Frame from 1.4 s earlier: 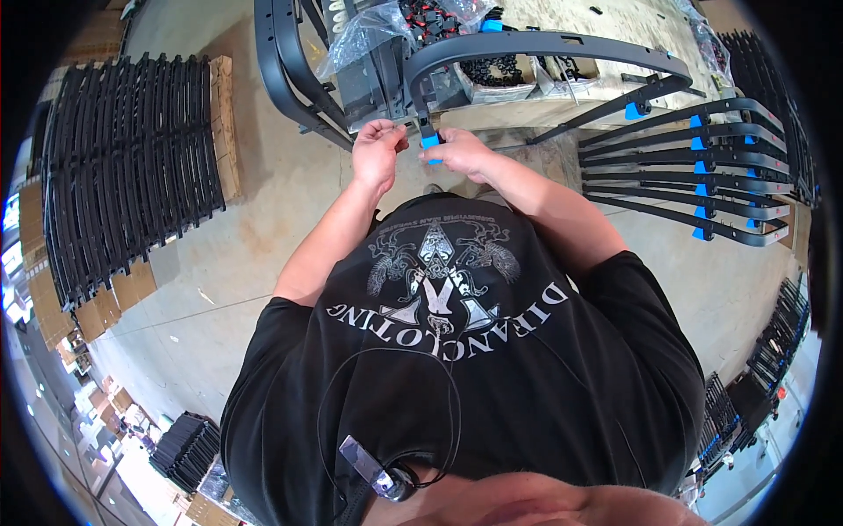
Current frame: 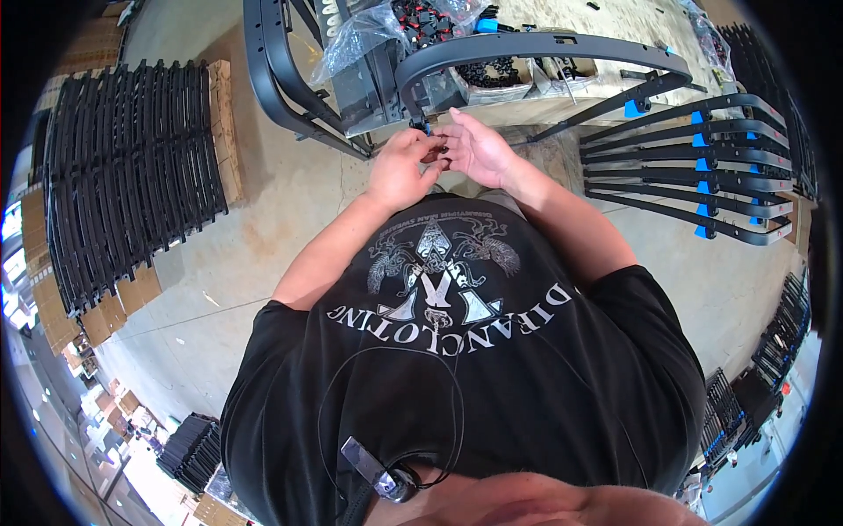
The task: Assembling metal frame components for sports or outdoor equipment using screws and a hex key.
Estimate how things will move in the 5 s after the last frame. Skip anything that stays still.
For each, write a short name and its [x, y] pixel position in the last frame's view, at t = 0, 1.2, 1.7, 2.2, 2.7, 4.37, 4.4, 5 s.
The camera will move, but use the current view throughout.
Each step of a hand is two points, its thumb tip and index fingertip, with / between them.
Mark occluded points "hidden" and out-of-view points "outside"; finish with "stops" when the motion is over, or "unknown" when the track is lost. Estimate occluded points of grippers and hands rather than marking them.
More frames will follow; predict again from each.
yellow and black T-handle hex key: hidden hidden hidden hidden hidden [488, 135] [486, 137] [374, 135]
left hand: [440, 162]/[440, 143] [416, 128]/[405, 136] [415, 129]/[406, 136] [415, 128]/[407, 136] [415, 128]/[407, 136] [489, 142]/[487, 121] [485, 147]/[481, 124] [386, 121]/[380, 123]
right hand: [453, 112]/[430, 134] [428, 123]/[428, 124] [427, 108]/[426, 126] [428, 111]/[428, 122] [428, 112]/[427, 118] [535, 163]/[519, 150] [536, 161]/[521, 145] [512, 170]/[513, 173]

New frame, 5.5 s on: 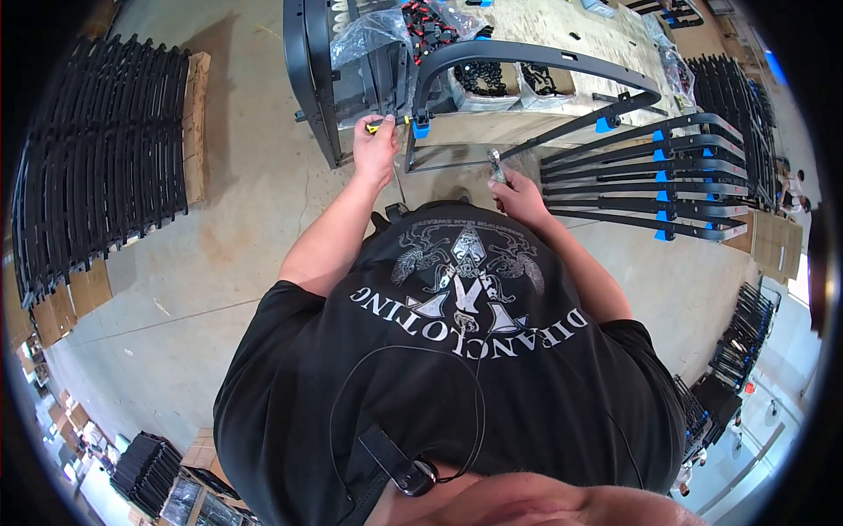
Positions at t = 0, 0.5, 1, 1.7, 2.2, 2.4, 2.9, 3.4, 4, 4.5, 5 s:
silver ratchet wrench: [498, 171] [479, 168] [431, 128] [432, 171] [428, 134] [434, 164] [430, 169] [433, 170] [430, 170] [433, 173] [433, 162]
right hand: [490, 182]/[493, 191] [471, 183]/[473, 186] [434, 141]/[440, 136] [417, 153]/[420, 161] [425, 155]/[425, 159] [418, 145]/[420, 160] [418, 155]/[424, 163] [415, 152]/[417, 162] [422, 150]/[426, 155] [420, 156]/[424, 167] [423, 154]/[430, 162]

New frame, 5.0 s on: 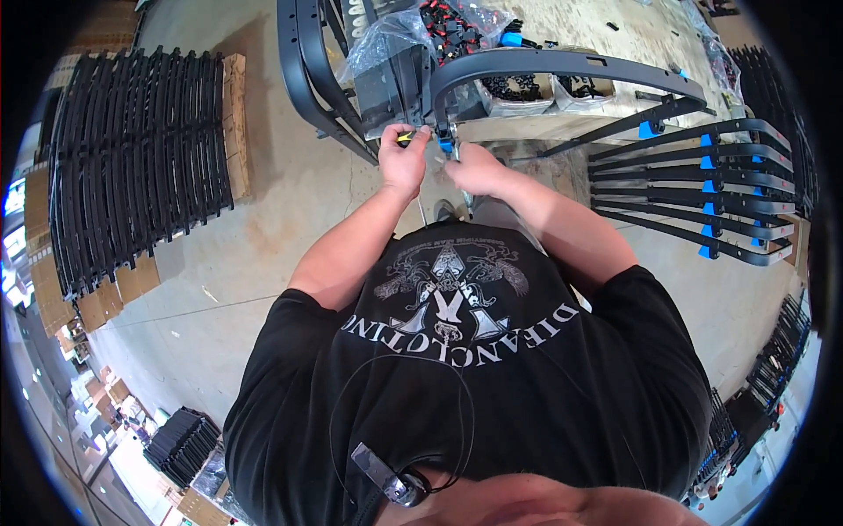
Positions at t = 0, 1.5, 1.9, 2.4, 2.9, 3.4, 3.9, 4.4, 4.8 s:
yellow and black T-handle hex key: [406, 137] [393, 150] [590, 130] [652, 140] [671, 122] [642, 120] [650, 128] [650, 123] [647, 121]
silver ratchet wrench: [461, 174] [564, 174] [582, 157] [625, 123] [623, 158] [642, 150] [636, 160] [630, 151] [630, 150]
left hand: [425, 130]/[415, 133] [418, 150]/[402, 147] [587, 145]/[582, 141] [635, 128]/[634, 129] [642, 140]/[626, 122] [651, 133]/[649, 140] [644, 150]/[637, 153] [636, 151]/[630, 147] [639, 156]/[636, 160]
right hand: [449, 167]/[458, 173] [553, 190]/[553, 181] [588, 138]/[569, 137] [650, 146]/[637, 133] [674, 118]/[666, 118] [653, 114]/[638, 117] [657, 116]/[649, 128] stops

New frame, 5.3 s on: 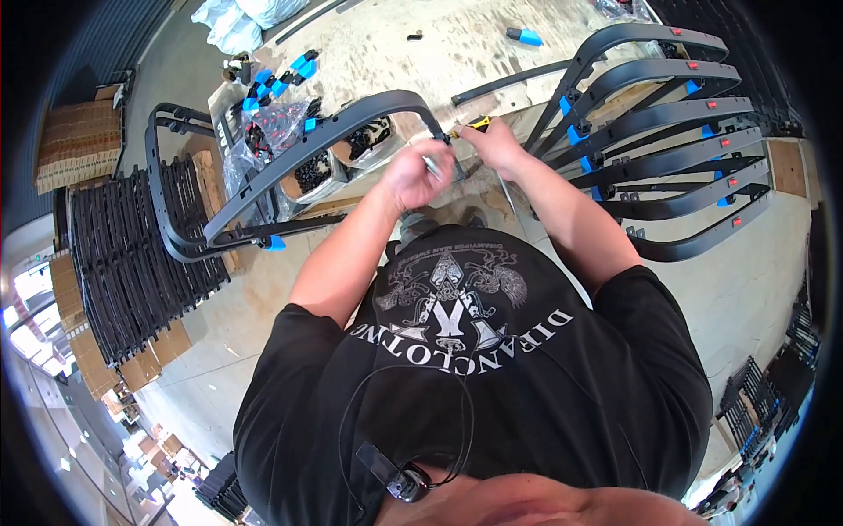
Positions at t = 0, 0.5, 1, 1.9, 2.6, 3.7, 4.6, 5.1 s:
silver ratchet wrench: [432, 163] [447, 173] [428, 165] [448, 169] [452, 178] [417, 184] [453, 175] [450, 170]
left hand: [440, 149]/[444, 152] [460, 177]/[460, 184] [448, 159]/[453, 163] [456, 171]/[448, 174] [456, 172]/[447, 175] [430, 180]/[428, 188] [458, 176]/[446, 178] [458, 176]/[442, 172]
right hand: [458, 129]/[471, 132] [452, 131]/[469, 138] [453, 126]/[471, 130] [453, 129]/[469, 129] [470, 174]/[482, 170] [460, 127]/[463, 120] [481, 160]/[484, 163] [474, 189]/[490, 180]

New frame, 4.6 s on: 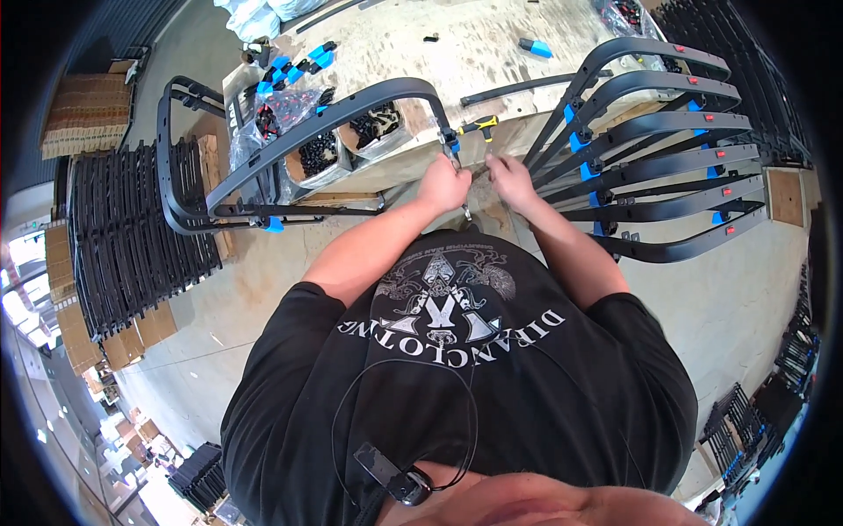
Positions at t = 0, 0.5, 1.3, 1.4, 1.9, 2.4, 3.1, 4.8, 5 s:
black U-shaped metal frame with blue clips: [311, 129] [311, 129] [311, 129] [311, 129] [311, 129] [311, 129] [334, 134] [319, 124] [322, 121]
yellow and black T-handle hex key: [483, 125] [482, 123] [517, 124] [522, 123] [379, 148] [374, 129] hidden [365, 178] [312, 213]
silver ratchet wrench: [457, 171] [455, 167] [383, 185] [375, 187] [388, 168] [367, 133] hidden [376, 182] [316, 201]
left hand: [462, 173]/[450, 174] [462, 173]/[447, 168] [395, 183]/[395, 187] [388, 188]/[388, 188] [384, 197]/[377, 169] [308, 241]/[306, 232] [286, 211]/[287, 220] [282, 214]/[289, 227] [279, 222]/[277, 233]
right hand: [485, 161]/[487, 166] [476, 185]/[492, 180] [505, 127]/[506, 133] [514, 126]/[515, 132] [382, 150]/[384, 157] [389, 127]/[398, 117] [460, 148]/[477, 143] [371, 198]/[381, 193] [321, 225]/[329, 216]

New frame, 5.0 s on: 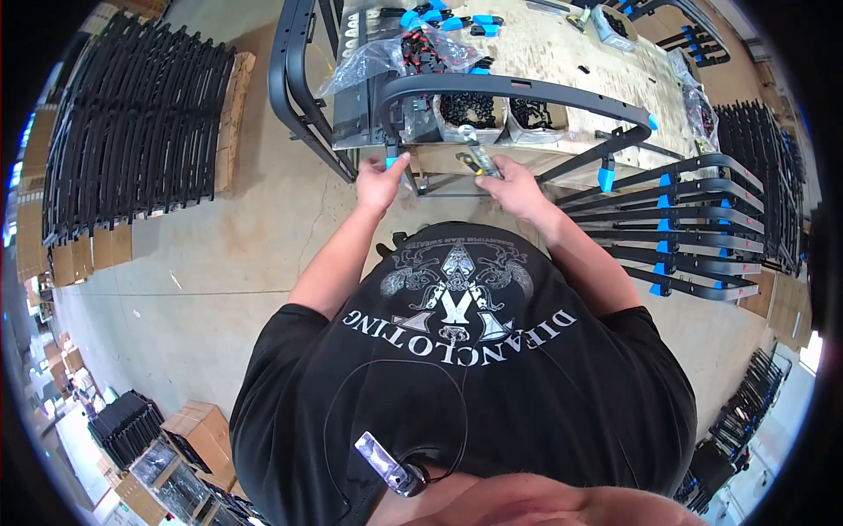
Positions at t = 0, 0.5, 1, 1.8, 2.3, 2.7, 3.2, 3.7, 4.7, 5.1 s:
yellow and black T-handle hex key: [470, 164] [433, 160] [354, 151] [368, 145] [367, 144] [369, 146] [370, 147] [375, 152] [353, 163] [515, 174]
silver ratchet wrench: [481, 155] [463, 161] [451, 172] [441, 177] [419, 164] [416, 167] [418, 167] [411, 187] [509, 212] [534, 189]
left hand: [397, 155]/[380, 166] [437, 166]/[431, 156] [356, 144]/[355, 148] [372, 138]/[373, 144] [374, 138]/[370, 143] [376, 140]/[371, 144] [395, 185]/[393, 192] [394, 166]/[388, 169] [369, 171]/[362, 172] [513, 190]/[508, 196]
right hand: [479, 181]/[484, 176] [465, 190]/[464, 179] [446, 186]/[447, 189] [432, 194]/[435, 197] [409, 178]/[418, 168] [404, 184]/[419, 174] [407, 184]/[419, 175] [384, 193]/[407, 187] [498, 214]/[498, 219] [537, 197]/[530, 192]

